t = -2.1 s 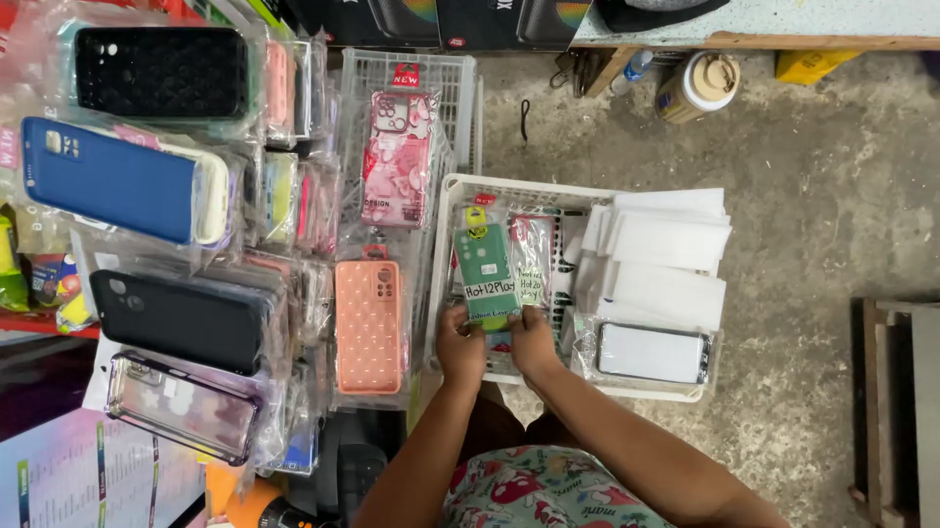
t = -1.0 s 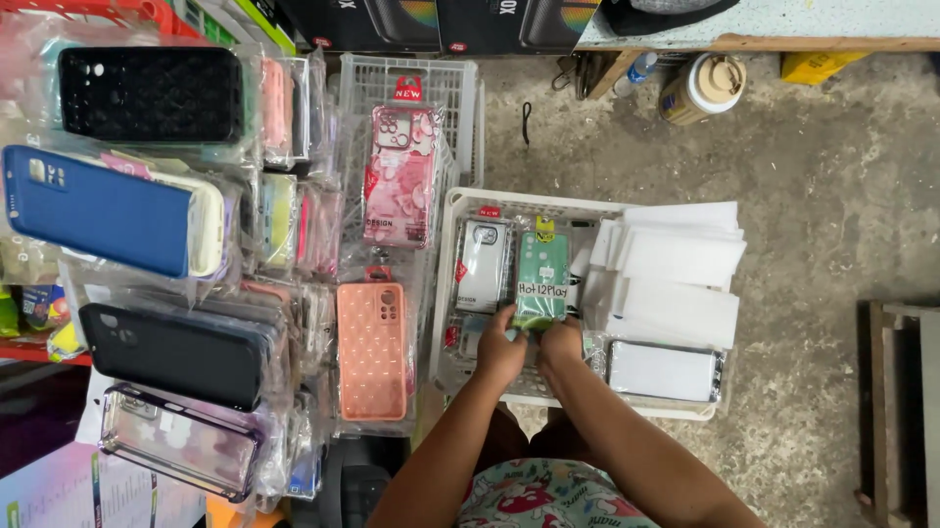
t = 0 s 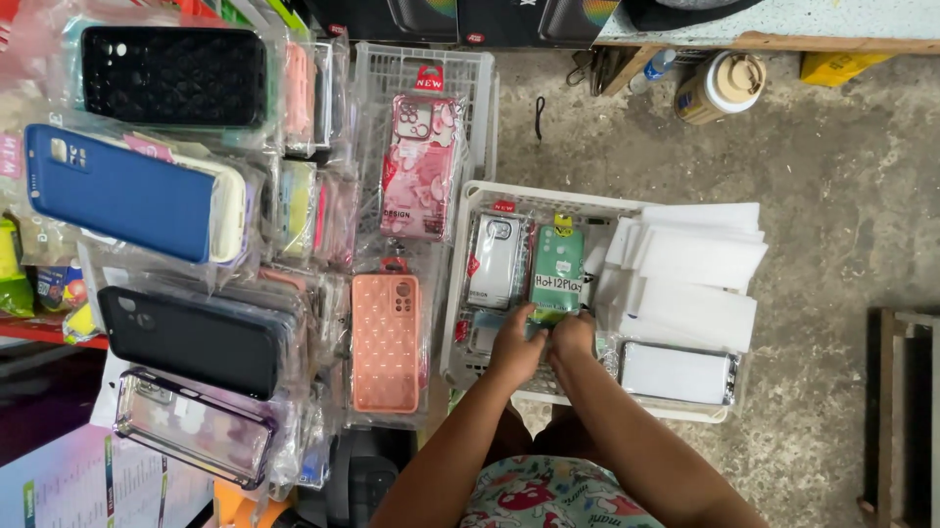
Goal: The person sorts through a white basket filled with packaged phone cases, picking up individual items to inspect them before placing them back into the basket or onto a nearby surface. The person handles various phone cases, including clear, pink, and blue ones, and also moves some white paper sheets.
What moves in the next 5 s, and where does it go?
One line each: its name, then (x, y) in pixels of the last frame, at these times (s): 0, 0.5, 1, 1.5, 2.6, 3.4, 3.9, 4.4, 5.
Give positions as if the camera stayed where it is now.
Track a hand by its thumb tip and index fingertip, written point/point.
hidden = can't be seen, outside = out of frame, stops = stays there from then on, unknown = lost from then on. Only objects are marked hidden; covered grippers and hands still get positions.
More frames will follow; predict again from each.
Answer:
green phone case in Hot12Play packaging: (558, 270) (557, 268) (525, 312) (517, 322) (522, 342) (525, 350) (530, 348) (529, 349) (522, 355)
left hand: (545, 331)/(532, 305) (540, 329)/(529, 303) (515, 364)/(500, 345) (520, 386)/(517, 372) (528, 411)/(521, 388) (529, 418)/(515, 394) (537, 421)/(535, 402) (539, 422)/(530, 408) (534, 423)/(525, 411)
right hand: (571, 311)/(562, 308) (565, 313)/(561, 305) (554, 359)/(544, 348) (554, 365)/(544, 355) (561, 398)/(554, 381) (560, 406)/(551, 386) (568, 406)/(559, 387) (566, 407)/(558, 388) (558, 409)/(549, 389)

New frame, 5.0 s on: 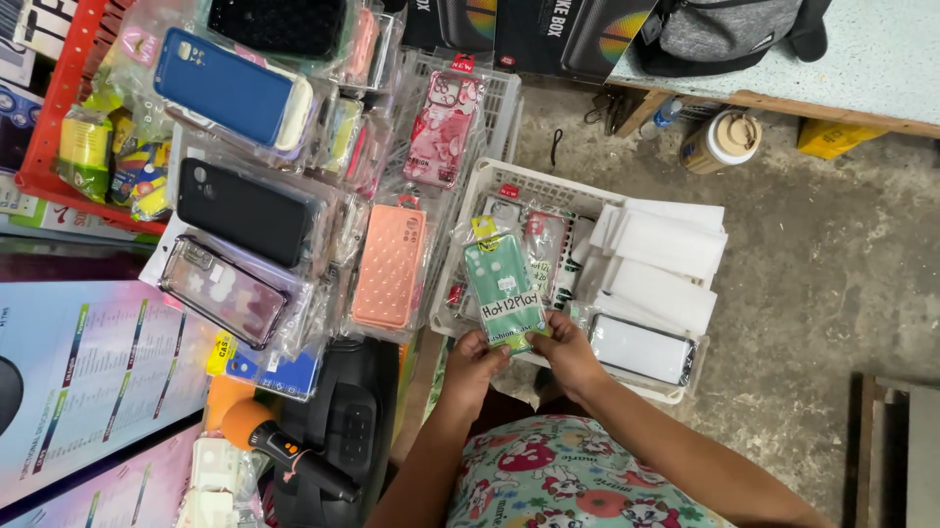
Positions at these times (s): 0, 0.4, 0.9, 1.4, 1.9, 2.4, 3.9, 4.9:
green phone case in Hot12Play packaging: (504, 287) (506, 285) (510, 280) (496, 284) (530, 278) (648, 240) (764, 286) (747, 281)
black packaged phone case with white insert: (640, 349) (640, 349) (640, 349) (640, 349) (640, 349) (640, 349) (650, 330) (604, 295)
left hand: (505, 348)/(499, 339) (507, 345)/(503, 336) (510, 341)/(505, 332) (491, 347)/(488, 331) (519, 343)/(516, 328) (503, 326)/(501, 307) (608, 347)/(623, 322) (581, 329)/(594, 309)
right hand: (527, 335)/(522, 319) (531, 332)/(526, 320) (533, 329)/(529, 317) (522, 340)/(517, 321) (550, 335)/(540, 322) (675, 307)/(669, 285) (787, 350)/(775, 329) (766, 342)/(752, 321)

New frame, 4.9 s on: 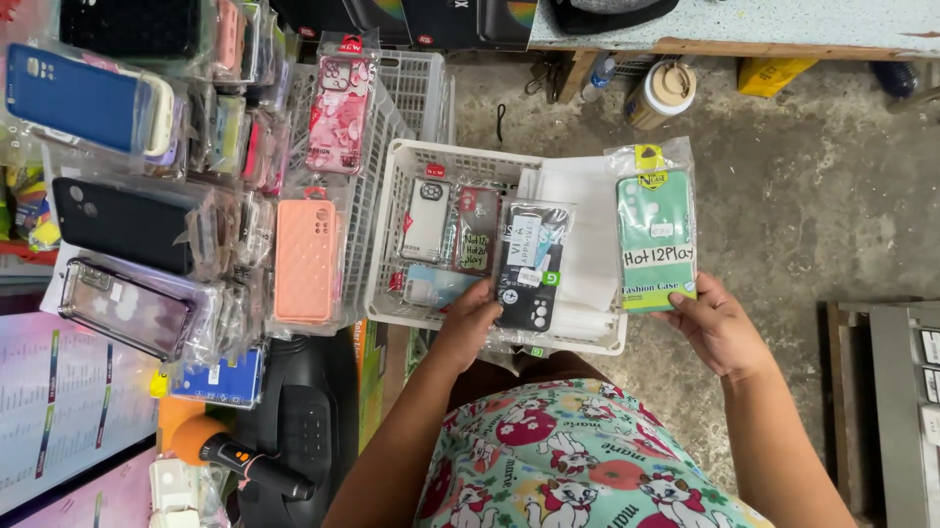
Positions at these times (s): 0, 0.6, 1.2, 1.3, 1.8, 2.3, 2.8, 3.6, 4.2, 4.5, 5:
green phone case in Hot12Play packaging: (655, 235) (606, 299) (591, 309) (591, 306) (625, 256) (634, 251) (602, 267) (602, 265) (581, 291) (582, 290) (579, 284)
black packaged phone case with white insert: (530, 268) (511, 294) (508, 333) (512, 336) (536, 334) (572, 341) (577, 345) (575, 321) (572, 328) (569, 332) (560, 333)
left hand: (501, 305)/(514, 283) (477, 297)/(496, 281) (482, 302)/(496, 299) (481, 307)/(486, 309) (503, 314)/(521, 303) (545, 320)/(560, 315) (555, 323)/(566, 310) (529, 302)/(524, 290) (516, 312)/(497, 290) (523, 322)/(505, 296) (520, 325)/(518, 307)
right hand: (677, 294)/(665, 275) (670, 331)/(651, 306) (662, 319)/(638, 296) (661, 317)/(636, 293) (676, 295)/(661, 264) (672, 296)/(654, 266) (654, 305)/(637, 276) (651, 294)/(641, 269) (636, 288)/(624, 272) stops

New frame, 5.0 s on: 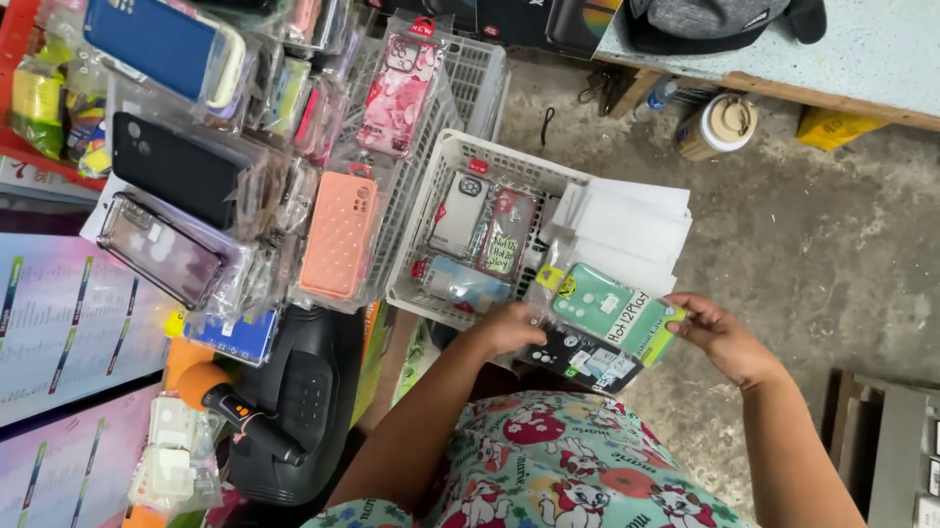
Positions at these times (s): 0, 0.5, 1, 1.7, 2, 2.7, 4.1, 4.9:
green phone case in Hot12Play packaging: (611, 311) (622, 286) (621, 286) (606, 290) (606, 289) (616, 293) stops
black packaged phone case with white insert: (582, 356) (577, 350) (593, 340) stops
white paper insert sheet: hidden hidden hidden hidden hidden (626, 227) (423, 222) (336, 234)
left hand: (543, 340)/(543, 321) (536, 330)/(536, 314) (546, 321)/(543, 309) (536, 313)/(515, 290) (536, 301)/(515, 275) (582, 244)/(565, 220) (353, 255)/(327, 220) (344, 297)/(313, 259)
right hand: (670, 327)/(660, 306) (677, 301)/(669, 282) (680, 297)/(671, 280) (658, 296)/(655, 276) (662, 295)/(680, 268) (673, 244)/(684, 234) (444, 262)/(449, 256) (349, 264)/(381, 251)

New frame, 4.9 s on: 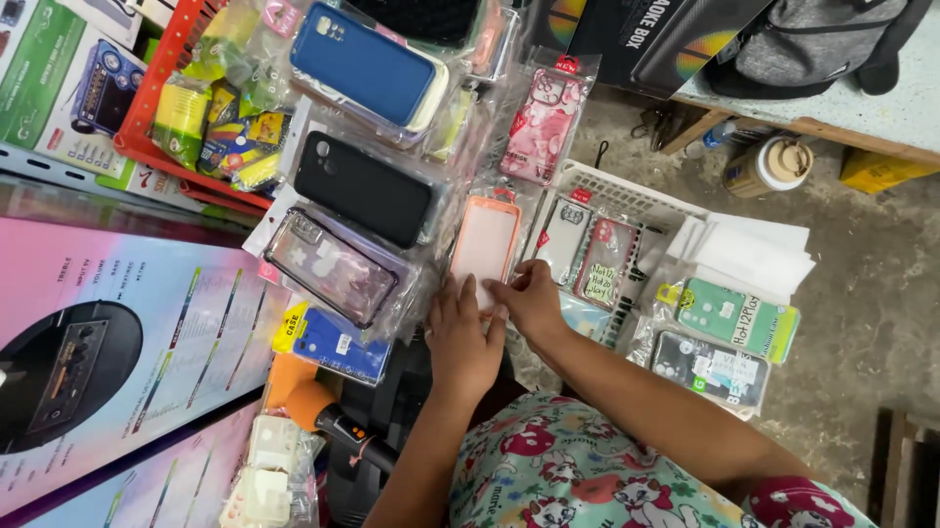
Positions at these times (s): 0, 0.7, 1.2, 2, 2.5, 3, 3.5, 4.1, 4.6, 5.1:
peach-pink quilted phone case: (483, 252) (526, 272) (591, 308) (703, 284) (736, 282) (653, 276) (590, 256) (666, 270) (668, 269) (667, 309)
white paper insert sheet: (483, 254) (525, 274) (591, 308) (705, 287) (738, 285) (657, 278) (595, 257) (672, 277) (671, 273) (669, 310)
clear plastic sleeve with red tag: hidden (526, 288) (578, 308) (635, 292) (619, 269) (644, 311) (599, 288) (620, 282) (620, 296) (527, 233)
left hand: (502, 316)/(468, 278) (504, 321)/(484, 290) (524, 280)/(572, 278) (647, 337)/(659, 312) (635, 310)/(628, 279) (660, 319)/(663, 314) (621, 290)/(615, 275) (657, 322)/(649, 305) (640, 349)/(644, 301) (565, 264)/(559, 259)
right hand: (489, 283)/(515, 272) (544, 283)/(543, 280) (613, 323)/(604, 310) (717, 301)/(730, 284) (757, 301)/(765, 282) (685, 297)/(698, 274) (667, 332)/(676, 325) (679, 327)/(686, 279) (692, 295)/(689, 274) (696, 326)/(693, 313)

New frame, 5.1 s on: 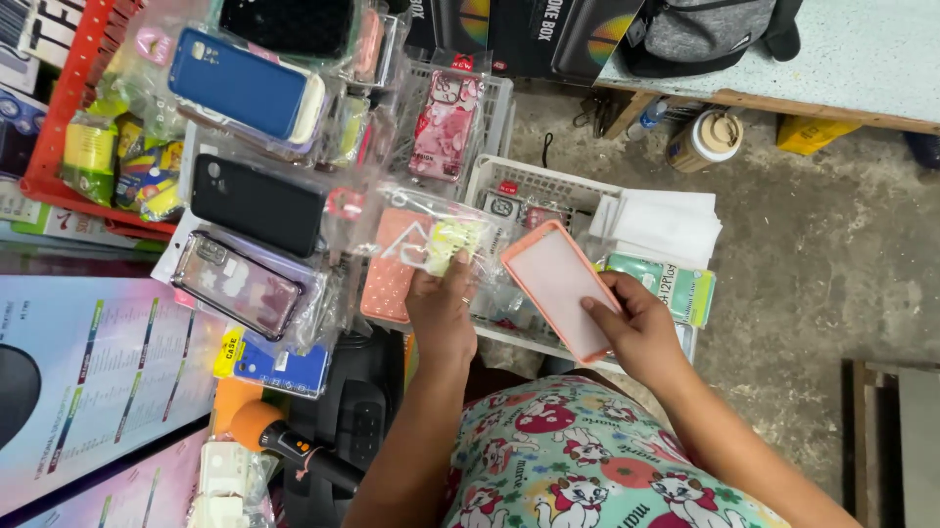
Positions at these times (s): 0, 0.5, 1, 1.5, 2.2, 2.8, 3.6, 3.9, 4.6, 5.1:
peach-pink quilted phone case: (564, 290) (564, 311) (565, 313) (551, 306) (527, 278) (534, 248) (544, 253) (540, 258) (515, 237) (526, 241)
white paper insert sheet: (564, 292) (563, 313) (565, 313) (551, 306) (527, 278) (534, 249) (544, 250) (540, 258) (517, 240) (528, 244)
clear plastic sleeve with red tag: (419, 235) (436, 218) (470, 208) (502, 227) (506, 250) (528, 243) (539, 239) (535, 245) (502, 220) (515, 216)
left hand: (460, 259)/(456, 256) (465, 253)/(465, 249) (506, 270)/(507, 235) (538, 313)/(543, 282) (509, 262)/(524, 254) (548, 279)/(559, 261) (562, 306)/(573, 283) (552, 303)/(561, 270) (556, 297)/(553, 275) (558, 294)/(556, 275)
right hand: (588, 304)/(587, 291) (586, 321)/(585, 286) (585, 322)/(586, 285) (575, 318)/(582, 282) (563, 352)/(584, 269) (572, 324)/(578, 270) (580, 319)/(582, 304) (590, 330)/(585, 281) (616, 311)/(616, 296) (595, 314)/(579, 297)

